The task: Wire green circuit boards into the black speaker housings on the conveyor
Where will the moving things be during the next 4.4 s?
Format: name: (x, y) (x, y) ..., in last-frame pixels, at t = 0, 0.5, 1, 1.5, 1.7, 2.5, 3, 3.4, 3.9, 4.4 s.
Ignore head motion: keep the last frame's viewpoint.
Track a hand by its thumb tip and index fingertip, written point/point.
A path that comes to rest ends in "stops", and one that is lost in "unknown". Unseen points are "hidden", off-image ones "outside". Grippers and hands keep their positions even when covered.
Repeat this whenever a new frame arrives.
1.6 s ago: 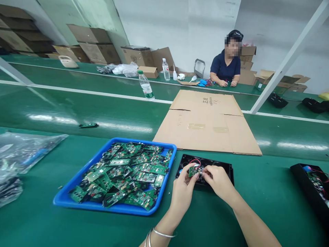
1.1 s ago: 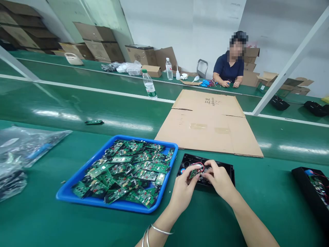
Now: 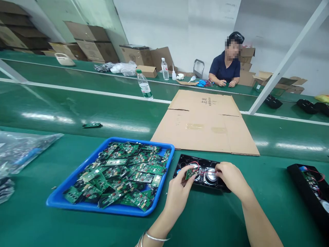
green circuit board: (191, 174) (192, 172) (192, 170) (193, 170) (193, 171) (195, 174) (204, 178) (203, 179) (204, 180) (202, 176)
left hand: (195, 175)/(195, 168) (195, 175)/(195, 167) (195, 175)/(197, 167) (195, 175)/(197, 167) (195, 176)/(199, 167) (199, 179)/(201, 170) (200, 181)/(206, 169) (196, 180)/(209, 172) (198, 183)/(209, 174) (201, 180)/(201, 172)
right hand: (218, 172)/(216, 175) (200, 172)/(200, 176) (199, 172)/(199, 176) (200, 172)/(201, 180) (200, 173)/(200, 178) (200, 177)/(200, 175) (209, 175)/(206, 178) (212, 177)/(209, 185) (214, 172)/(211, 175) (208, 174)/(203, 176)

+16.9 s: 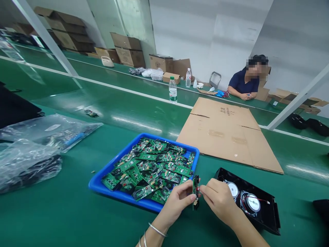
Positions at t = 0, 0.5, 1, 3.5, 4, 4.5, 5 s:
green circuit board: (196, 192) (203, 192) (239, 188) hidden hidden hidden (238, 189)
left hand: (197, 195)/(202, 188) (207, 198)/(202, 186) (245, 196)/(241, 183) unknown
right hand: (204, 189)/(201, 195) (217, 187)/(213, 185) (254, 196)/(252, 202) (246, 198)/(248, 196) unknown

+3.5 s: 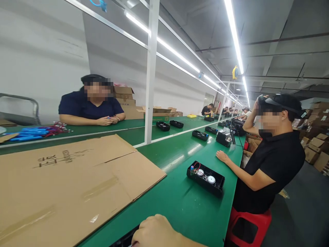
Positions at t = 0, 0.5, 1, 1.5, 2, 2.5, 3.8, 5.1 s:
black speaker housing: (126, 240) (126, 240) (126, 240) (126, 240) (126, 240) (126, 240) (126, 240) (213, 174)
green circuit board: hidden hidden hidden outside outside outside outside (210, 171)

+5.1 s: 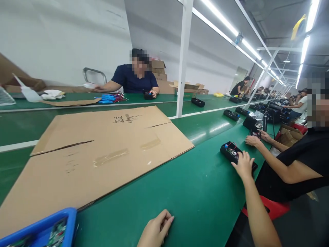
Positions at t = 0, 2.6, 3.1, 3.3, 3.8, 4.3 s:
black speaker housing: (238, 156) (257, 138) stops
green circuit board: hidden (184, 175) (184, 175) (184, 175) (185, 168) (194, 165)
right hand: (231, 163)/(234, 155) (168, 219)/(162, 210) (166, 223)/(161, 212) (175, 212)/(166, 209) (187, 176)/(185, 171) (200, 157)/(199, 167)

